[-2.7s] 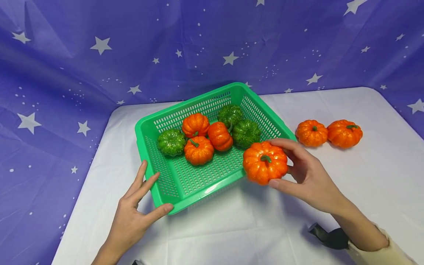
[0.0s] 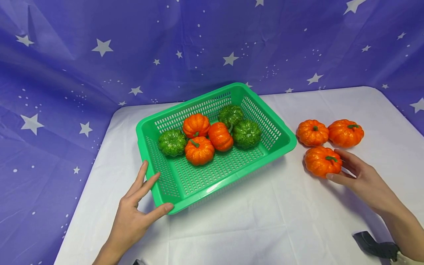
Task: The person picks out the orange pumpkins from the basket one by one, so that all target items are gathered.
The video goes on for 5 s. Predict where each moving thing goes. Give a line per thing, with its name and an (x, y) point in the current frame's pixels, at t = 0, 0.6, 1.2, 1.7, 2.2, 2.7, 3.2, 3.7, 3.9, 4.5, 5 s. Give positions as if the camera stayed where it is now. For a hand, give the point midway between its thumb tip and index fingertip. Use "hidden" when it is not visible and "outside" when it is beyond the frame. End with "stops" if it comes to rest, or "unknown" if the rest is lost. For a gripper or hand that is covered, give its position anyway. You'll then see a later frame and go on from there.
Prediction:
orange pumpkin: (221, 136) (221, 136) (221, 136) (221, 136) (221, 136) (221, 136) (220, 137) (221, 140) (220, 144) (221, 147) (220, 148)
right hand: (332, 161) (331, 159) (338, 153) (293, 150) (246, 142) (215, 131) (213, 131) (214, 134) (214, 136) (213, 141) (212, 142)

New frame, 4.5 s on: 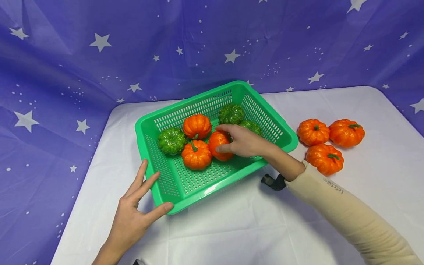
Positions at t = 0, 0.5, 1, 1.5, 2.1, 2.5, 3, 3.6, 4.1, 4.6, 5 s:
orange pumpkin: (221, 146) (221, 147) (216, 143) (215, 140) (216, 138) (217, 138) (223, 134) (235, 138) (249, 145) (273, 151) (298, 152)
right hand: (214, 140) (212, 141) (210, 136) (210, 136) (210, 134) (212, 135) (220, 133) (234, 136) (250, 142) (278, 151) (306, 151)

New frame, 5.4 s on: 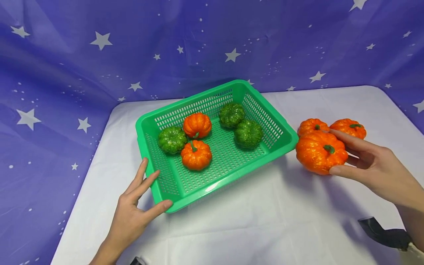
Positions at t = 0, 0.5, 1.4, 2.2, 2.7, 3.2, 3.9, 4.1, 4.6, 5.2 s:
orange pumpkin: (321, 152) (355, 154) (377, 159) (366, 162) (364, 162) (364, 162) (359, 161) stops
right hand: (333, 151) (360, 152) (387, 153) (374, 157) (372, 157) (371, 157) (375, 150) (372, 145) (320, 142) (260, 149)

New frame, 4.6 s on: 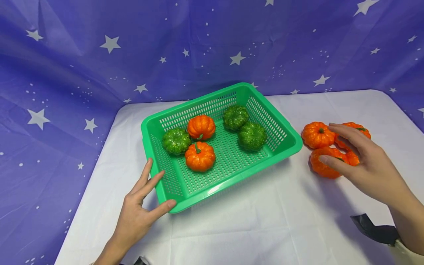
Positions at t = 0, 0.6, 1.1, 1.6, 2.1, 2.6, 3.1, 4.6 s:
right hand: (324, 145) (264, 151) (222, 154) (199, 150) (198, 155) (201, 155) (198, 156) (193, 152)

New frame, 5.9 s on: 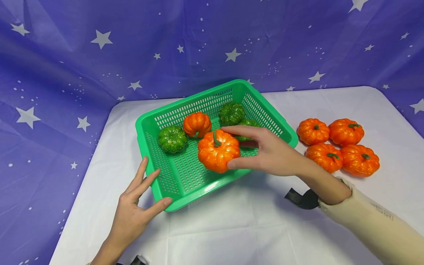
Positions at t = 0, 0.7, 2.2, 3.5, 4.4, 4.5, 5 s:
orange pumpkin: (219, 151) (262, 163) (352, 196) (343, 195) (341, 195) (340, 195) (329, 195)
right hand: (223, 148) (270, 161) (357, 191) (349, 189) (347, 188) (347, 187) (350, 179)

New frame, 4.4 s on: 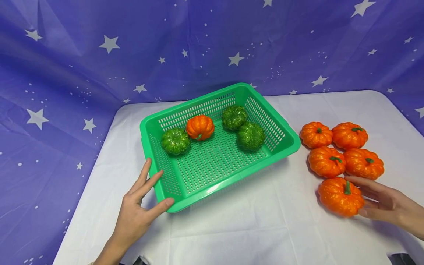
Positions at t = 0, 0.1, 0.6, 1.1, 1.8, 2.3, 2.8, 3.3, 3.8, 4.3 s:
orange pumpkin: (341, 197) (341, 196) (328, 195) (328, 195) (328, 195) (328, 195) (328, 195) hidden hidden hidden
orange pumpkin: (200, 127) (200, 127) (200, 127) (200, 127) (200, 127) (200, 127) (200, 127) (199, 126) (201, 132) (203, 137)
right hand: (351, 192) (351, 191) (354, 183) (336, 175) (257, 142) (214, 120) (185, 118) (188, 120) (193, 126) (193, 134)

